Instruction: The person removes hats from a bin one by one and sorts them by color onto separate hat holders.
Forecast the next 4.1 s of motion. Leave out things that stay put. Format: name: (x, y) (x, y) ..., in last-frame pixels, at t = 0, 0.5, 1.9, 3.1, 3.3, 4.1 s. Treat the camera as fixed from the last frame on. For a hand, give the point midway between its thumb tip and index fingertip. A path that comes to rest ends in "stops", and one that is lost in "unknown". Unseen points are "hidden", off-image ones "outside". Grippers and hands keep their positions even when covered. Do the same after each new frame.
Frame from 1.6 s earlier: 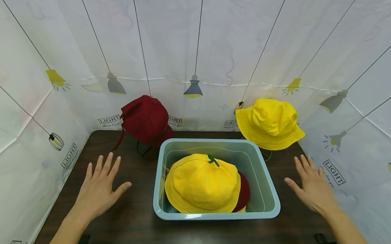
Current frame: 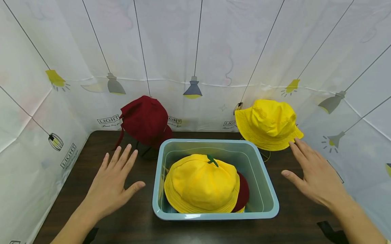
left hand: (147, 165) (154, 165) (167, 168) (168, 168) unknown
right hand: (288, 155) (279, 153) (238, 152) (215, 160) (213, 162) (208, 166)

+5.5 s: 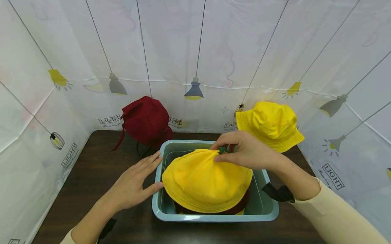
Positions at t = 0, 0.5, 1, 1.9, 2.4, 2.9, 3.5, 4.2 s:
yellow bucket hat with green sprout: (207, 180) (213, 172) (221, 164) (234, 151) (243, 141) (256, 132) (276, 117) (292, 104)
right hand: (217, 157) (225, 148) (235, 140) (249, 124) (262, 112) (275, 102) (295, 86) (314, 70)

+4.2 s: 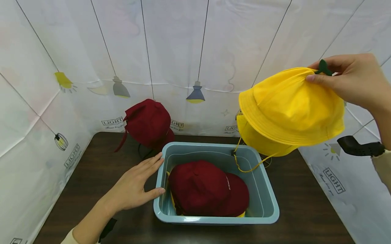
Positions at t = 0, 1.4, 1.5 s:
right hand: (313, 74) (302, 81) (301, 82)

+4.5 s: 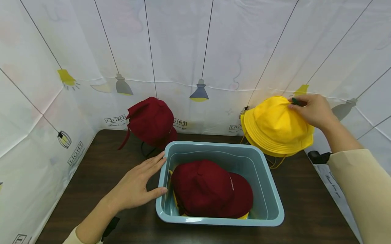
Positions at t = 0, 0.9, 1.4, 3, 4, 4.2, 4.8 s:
right hand: (292, 103) (301, 96) (297, 100) (260, 129) (231, 150) (226, 155) (216, 165)

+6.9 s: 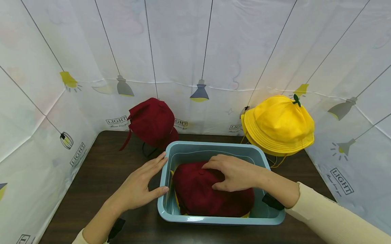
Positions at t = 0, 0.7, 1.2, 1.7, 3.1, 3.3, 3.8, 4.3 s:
dark red baseball cap: (212, 190) (212, 189) (212, 185) (213, 180) (213, 150) (212, 143) (206, 125) (196, 109)
right hand: (211, 177) (213, 174) (215, 168) (220, 162) (228, 131) (227, 123) (221, 105) (214, 89)

